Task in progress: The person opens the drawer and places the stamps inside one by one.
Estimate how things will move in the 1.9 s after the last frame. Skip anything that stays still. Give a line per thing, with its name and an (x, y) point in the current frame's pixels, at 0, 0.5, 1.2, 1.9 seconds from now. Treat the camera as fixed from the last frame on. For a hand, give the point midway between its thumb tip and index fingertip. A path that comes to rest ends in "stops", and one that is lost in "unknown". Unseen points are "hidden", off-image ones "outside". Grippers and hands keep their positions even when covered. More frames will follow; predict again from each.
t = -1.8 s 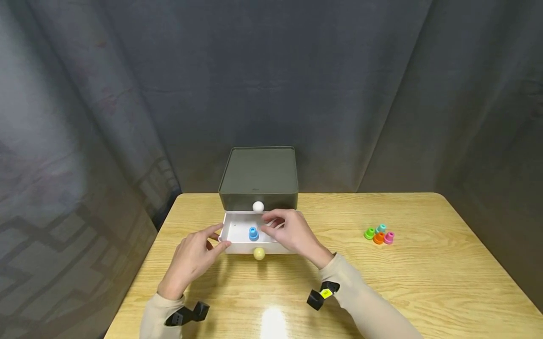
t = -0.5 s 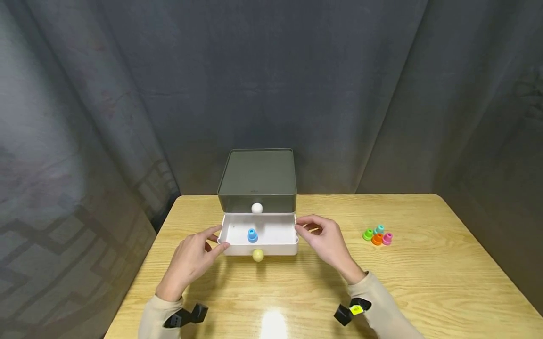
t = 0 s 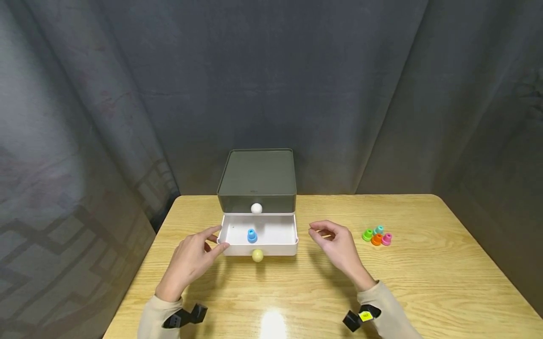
right hand: (313, 231) (332, 234) (365, 232) (376, 234)

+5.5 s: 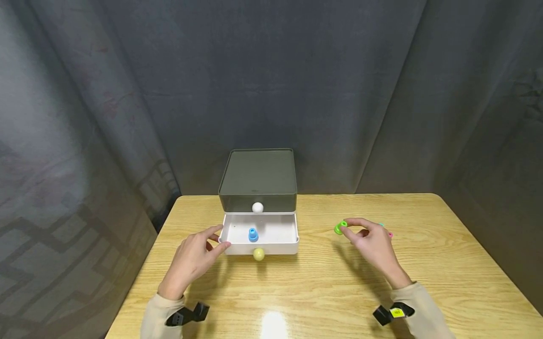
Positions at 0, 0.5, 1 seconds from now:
green stamp: (340, 228) (330, 225) (312, 225)
right hand: (346, 227) (336, 225) (319, 225)

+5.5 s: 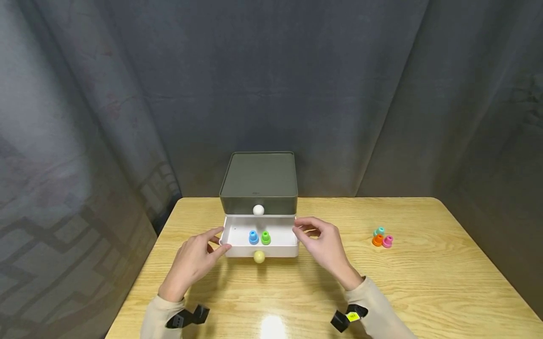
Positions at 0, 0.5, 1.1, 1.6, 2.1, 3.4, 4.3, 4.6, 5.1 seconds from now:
right hand: (298, 229) (307, 232) (319, 237) (331, 234) (345, 236) (386, 238) (396, 240) stops

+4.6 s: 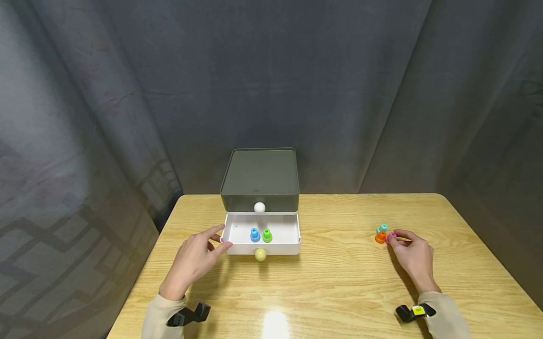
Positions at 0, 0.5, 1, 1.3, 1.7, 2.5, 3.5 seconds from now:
pink stamp: (391, 237) (392, 236) (391, 232) (386, 228) (376, 228) (355, 230) (309, 227)
right hand: (399, 237) (401, 236) (398, 230) (392, 228) (382, 225) (361, 228) (315, 226)

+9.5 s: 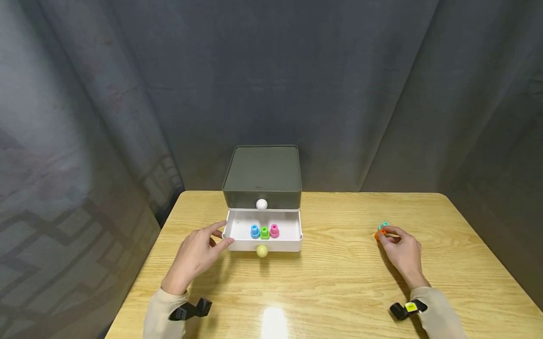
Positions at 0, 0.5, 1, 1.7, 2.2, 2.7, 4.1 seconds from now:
orange stamp: (379, 234) (381, 235) (379, 235) (369, 232) (362, 229) (348, 229) (296, 222)
right hand: (386, 234) (388, 234) (387, 233) (375, 231) (368, 228) (355, 228) (299, 223)

